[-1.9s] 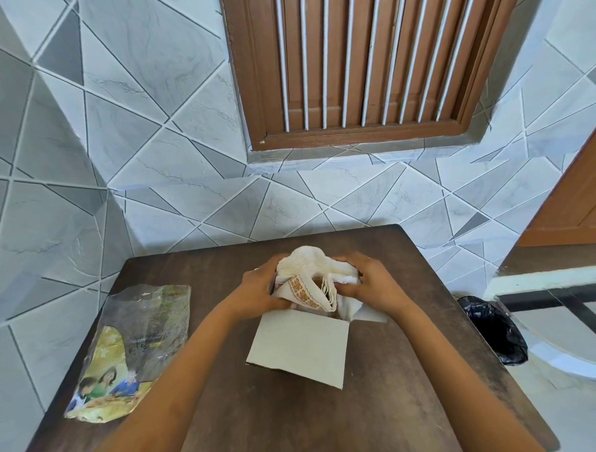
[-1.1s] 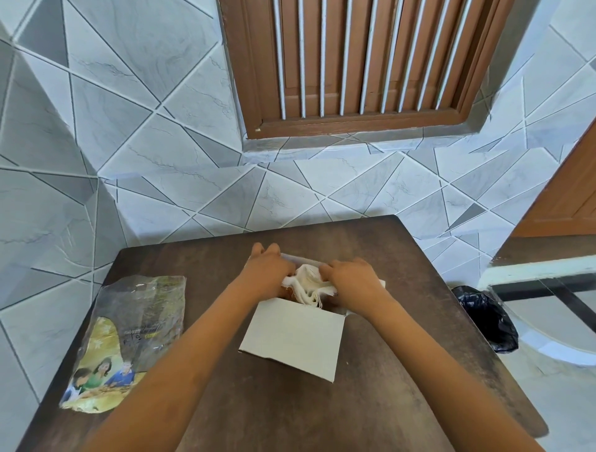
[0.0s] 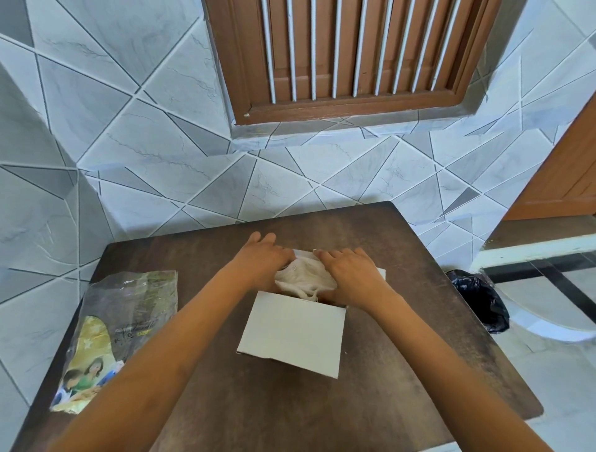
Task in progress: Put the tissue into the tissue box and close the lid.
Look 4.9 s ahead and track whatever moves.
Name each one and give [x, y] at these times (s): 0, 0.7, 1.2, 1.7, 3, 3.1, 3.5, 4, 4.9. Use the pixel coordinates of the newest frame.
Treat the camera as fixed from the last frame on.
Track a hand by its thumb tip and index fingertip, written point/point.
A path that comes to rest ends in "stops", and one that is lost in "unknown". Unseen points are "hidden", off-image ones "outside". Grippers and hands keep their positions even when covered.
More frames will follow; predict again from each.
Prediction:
stack of white tissues: [304, 279] [302, 282] [304, 278] [304, 278] [264, 267] [263, 268] [269, 279] [275, 282] [280, 281]
black and orange tissue box: [300, 306] [300, 306] [304, 303] [306, 301] [265, 279] [271, 278] [268, 289] [277, 294] [280, 292]
left hand: [291, 284]/[294, 261] [282, 283]/[278, 277] [260, 269]/[244, 248] [278, 254]/[281, 263] [272, 285]/[267, 284] [244, 264]/[237, 255] [242, 293]/[219, 296] [247, 303]/[228, 274] [250, 299]/[239, 275]
right hand: [315, 286]/[312, 244] [327, 275]/[314, 273] [336, 273]/[360, 245] [335, 260]/[328, 262] [307, 281]/[318, 269] [294, 285]/[312, 273] [295, 274]/[305, 263] [306, 267]/[335, 257] [312, 271]/[318, 265]

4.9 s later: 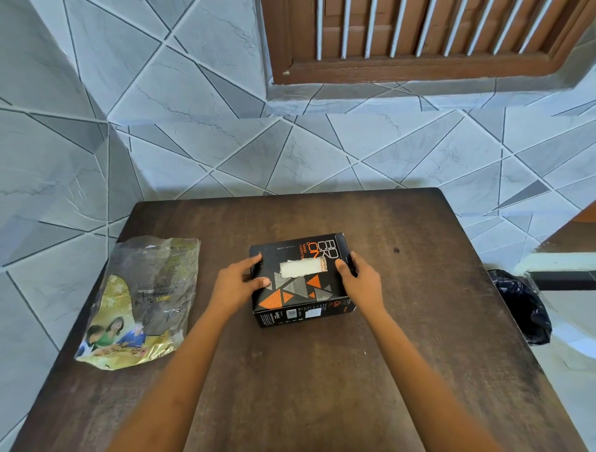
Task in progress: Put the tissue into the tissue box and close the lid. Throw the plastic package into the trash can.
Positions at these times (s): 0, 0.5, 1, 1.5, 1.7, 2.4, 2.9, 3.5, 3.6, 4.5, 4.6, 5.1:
stack of white tissues: [303, 267] [304, 267] [304, 267] [303, 269] [304, 260] [291, 205] [289, 199] stops
black and orange tissue box: [302, 280] [306, 279] [303, 279] [302, 282] [305, 272] [290, 217] stops
clear and yellow plastic package: [142, 302] [142, 302] [142, 302] [142, 302] [142, 302] [142, 302] [142, 302] [146, 299] [149, 298] [210, 302] [224, 300] [306, 316]
left hand: [269, 283]/[260, 256] [268, 280]/[261, 256] [269, 280]/[260, 257] [290, 308]/[265, 261] [290, 296]/[265, 257] [262, 230]/[260, 209] [244, 232]/[238, 209] [119, 332]/[72, 327] [123, 333]/[80, 325] [192, 295]/[193, 278] [206, 298]/[207, 285] [300, 321]/[290, 291]
right hand: [340, 262]/[347, 255] [360, 262]/[359, 254] [356, 264]/[353, 255] [343, 274]/[347, 256] [333, 275]/[353, 248] [310, 230]/[319, 203] [293, 228]/[299, 200] [171, 288]/[186, 253] [165, 279]/[187, 246] [202, 315]/[205, 296] [218, 329]/[238, 283] [309, 336]/[320, 293]

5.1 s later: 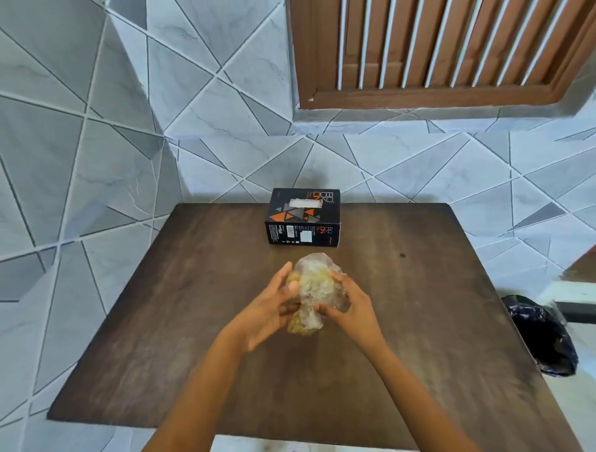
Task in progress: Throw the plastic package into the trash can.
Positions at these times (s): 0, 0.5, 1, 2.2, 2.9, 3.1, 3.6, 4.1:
clear and yellow plastic package: [312, 292] [322, 299] [397, 291] outside [574, 314] [559, 325] [509, 342] [532, 326]
left hand: [305, 286]/[299, 268] [313, 299]/[321, 295] [388, 286]/[395, 278] outside/[592, 284] [567, 306]/[563, 302] [558, 324]/[552, 317] [511, 343]/[504, 347] [529, 328]/[520, 322]
right hand: [312, 305]/[324, 273] [329, 308]/[336, 285] [410, 304]/[418, 281] outside [588, 320]/[586, 318] [572, 329]/[568, 328] [515, 347]/[511, 349] [549, 333]/[542, 325]

